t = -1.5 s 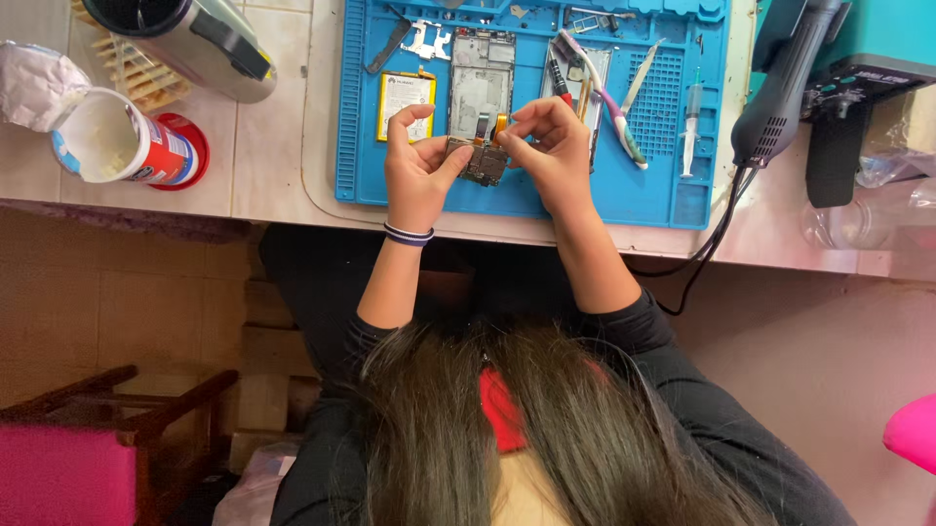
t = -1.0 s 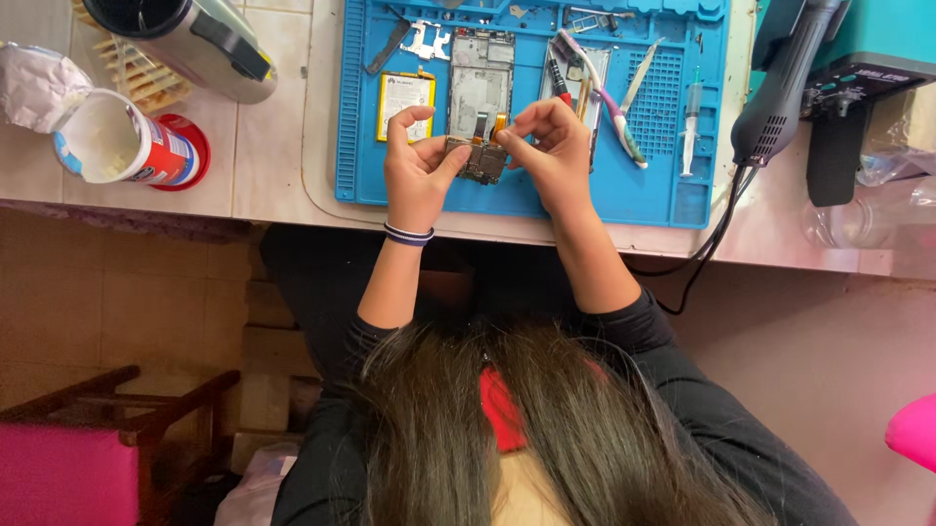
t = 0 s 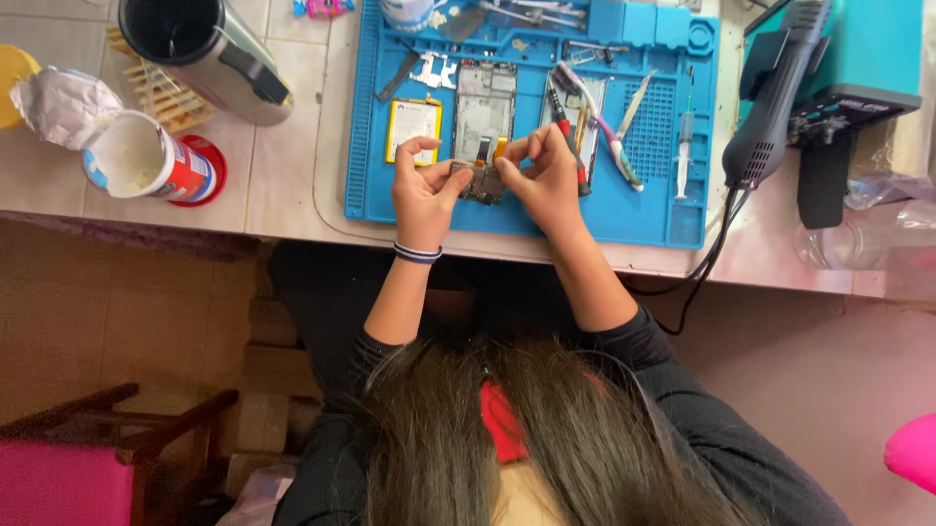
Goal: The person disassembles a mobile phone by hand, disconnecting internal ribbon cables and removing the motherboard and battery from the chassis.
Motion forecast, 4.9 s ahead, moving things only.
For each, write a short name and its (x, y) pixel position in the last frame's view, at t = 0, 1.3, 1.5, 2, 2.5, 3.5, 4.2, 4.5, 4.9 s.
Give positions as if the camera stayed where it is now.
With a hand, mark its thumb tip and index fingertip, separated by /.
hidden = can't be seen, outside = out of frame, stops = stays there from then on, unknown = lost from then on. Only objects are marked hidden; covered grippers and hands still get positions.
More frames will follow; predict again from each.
phone motherboard: (480, 181) (445, 179) (429, 166) (411, 175) (389, 187) (419, 165) (416, 174) (418, 176) (428, 177)
left hand: (471, 169)/(440, 145) (430, 146)/(413, 142) (412, 155)/(404, 130) (414, 194)/(381, 154) (391, 205)/(377, 183) (412, 182)/(408, 160) (401, 155)/(397, 143) (407, 160)/(413, 141) (415, 161)/(436, 148)
right hand: (499, 160)/(530, 154) (498, 158)/(496, 143) (511, 147)/(502, 145) (450, 186)/(457, 186) (447, 191)/(418, 167) (446, 179)/(449, 164) stops

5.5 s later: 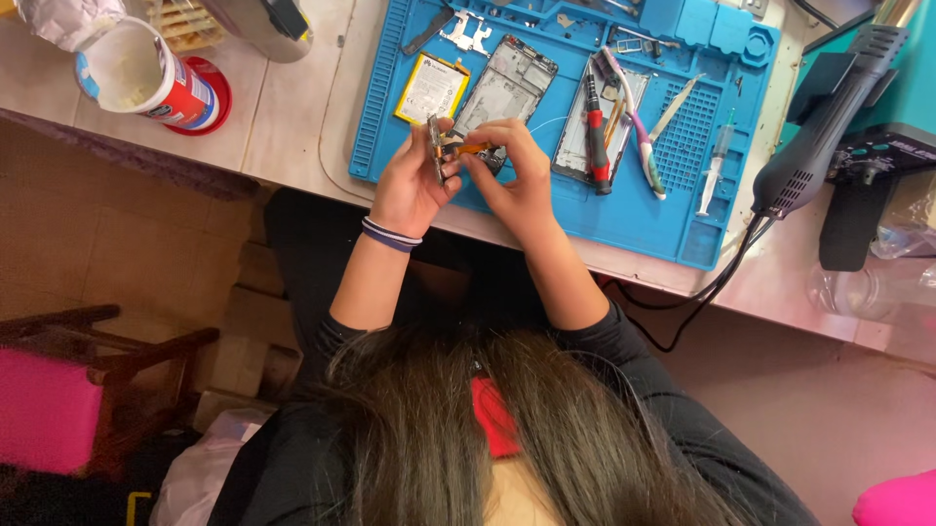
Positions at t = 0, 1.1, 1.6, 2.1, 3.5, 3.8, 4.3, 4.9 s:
phone motherboard: (439, 149) (433, 168) (444, 178) (437, 175) (446, 205) (451, 207) (457, 208) (445, 169)
left hand: (418, 124)/(452, 120) (438, 171)/(441, 179) (440, 166)/(443, 174) (434, 166)/(436, 181) (439, 197)/(444, 205) (444, 204)/(450, 207) (450, 205)/(457, 208) (448, 173)/(439, 151)
right hand: (462, 152)/(468, 137) (478, 156)/(472, 153) (466, 158)/(459, 150) (467, 163)/(482, 153) (499, 144)/(505, 139) (495, 164)/(493, 169) (494, 182)/(483, 191) (490, 173)/(495, 160)

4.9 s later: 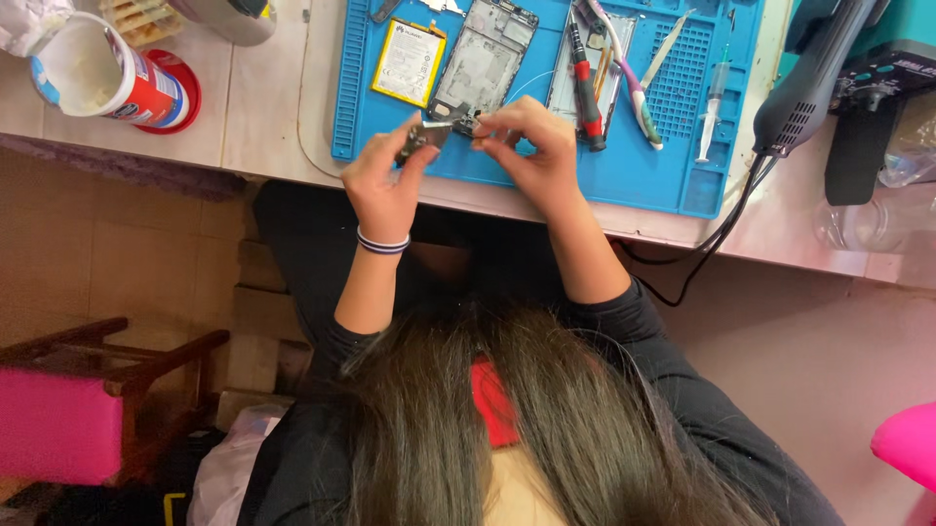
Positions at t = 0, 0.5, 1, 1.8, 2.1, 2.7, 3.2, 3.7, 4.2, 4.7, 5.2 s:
phone motherboard: (426, 139) (424, 126) (428, 127) (433, 127) (436, 126) (433, 130) (397, 119) (422, 100) (423, 126) (435, 151) (450, 158)
left hand: (429, 143)/(417, 120) (425, 123)/(415, 93) (426, 116)/(421, 91) (436, 122)/(426, 95) (439, 124)/(430, 99) (436, 125)/(426, 98) (401, 117)/(377, 88) (421, 123)/(383, 67) (436, 148)/(395, 103) (446, 149)/(409, 130) (453, 162)/(439, 171)
right hand: (473, 138)/(476, 124) (469, 131)/(477, 135) (464, 131)/(471, 130) (468, 128)/(474, 130) (468, 128)/(473, 134) (470, 127)/(473, 135) (496, 111)/(502, 106) (498, 121)/(480, 120) (475, 135)/(459, 134) (480, 149)/(471, 149) (486, 141)/(497, 113)

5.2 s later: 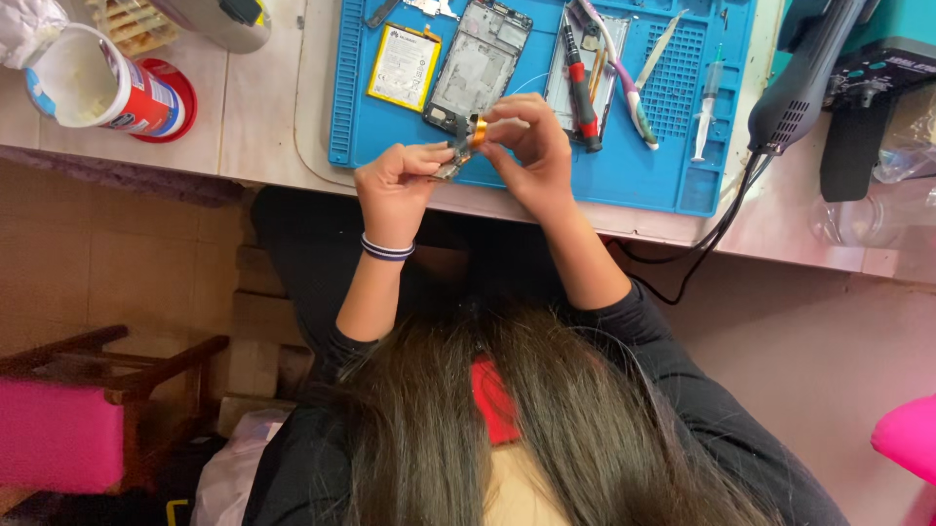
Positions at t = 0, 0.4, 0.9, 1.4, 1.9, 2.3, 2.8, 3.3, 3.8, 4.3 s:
left hand: (451, 164)/(437, 173) (432, 154)/(421, 172) (445, 154)/(418, 164) (440, 143)/(424, 159) (431, 139)/(426, 154) (429, 140)/(425, 149) (429, 135)/(423, 153) (434, 134)/(426, 163) (438, 134)/(426, 163) (438, 135)/(425, 153)
right hand: (483, 142)/(494, 114) (509, 125)/(510, 102) (479, 125)/(480, 120) (473, 146)/(484, 127) (473, 147)/(487, 148) (471, 145)/(490, 149) (473, 148)/(491, 162) (482, 141)/(508, 155) stops

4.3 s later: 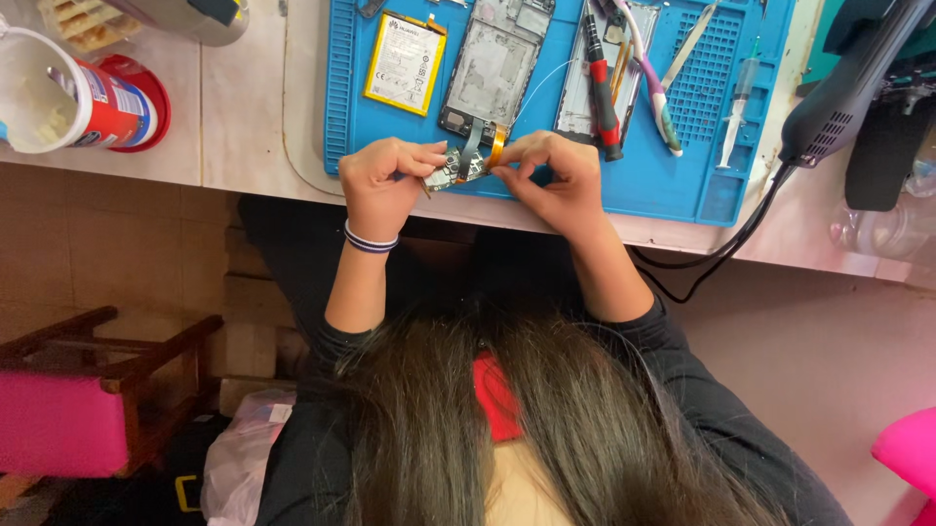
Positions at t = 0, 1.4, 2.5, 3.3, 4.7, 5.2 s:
phone motherboard: (456, 169) (456, 165) (458, 161) (466, 157) (474, 144) (470, 150)
left hand: (447, 154)/(433, 175) (435, 156)/(428, 167) (454, 157)/(428, 164) (460, 155)/(430, 157) (476, 145)/(443, 152) (472, 153)/(436, 157)
right hand: (490, 168)/(521, 178) (490, 165)/(521, 173) (485, 168)/(521, 156) (489, 164)/(528, 138) (501, 134)/(543, 164) (497, 147)/(545, 152)

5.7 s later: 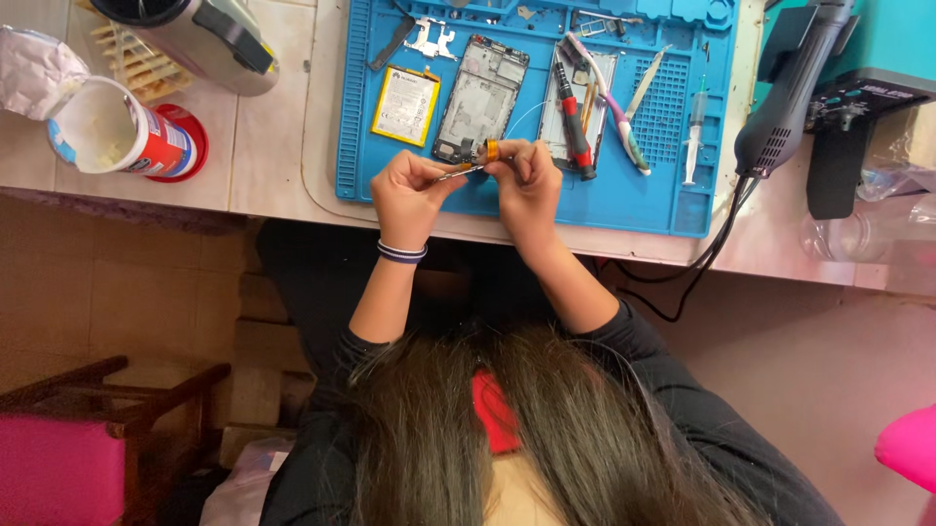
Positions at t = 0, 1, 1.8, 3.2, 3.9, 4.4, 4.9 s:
phone motherboard: (461, 171) (463, 170) (461, 169) (450, 218) (492, 65) stops
left hand: (465, 173)/(436, 178) (484, 170)/(463, 172) (476, 171)/(454, 162) (400, 213)/(404, 178) (462, 50)/(465, 46) (483, 37)/(470, 24) (480, 45)/(465, 29)
right hand: (486, 158)/(520, 179) (488, 158)/(528, 186) (526, 147)/(543, 160) (485, 209)/(484, 218) (526, 80)/(533, 80) (522, 68)/(531, 50) (519, 73)/(521, 50)

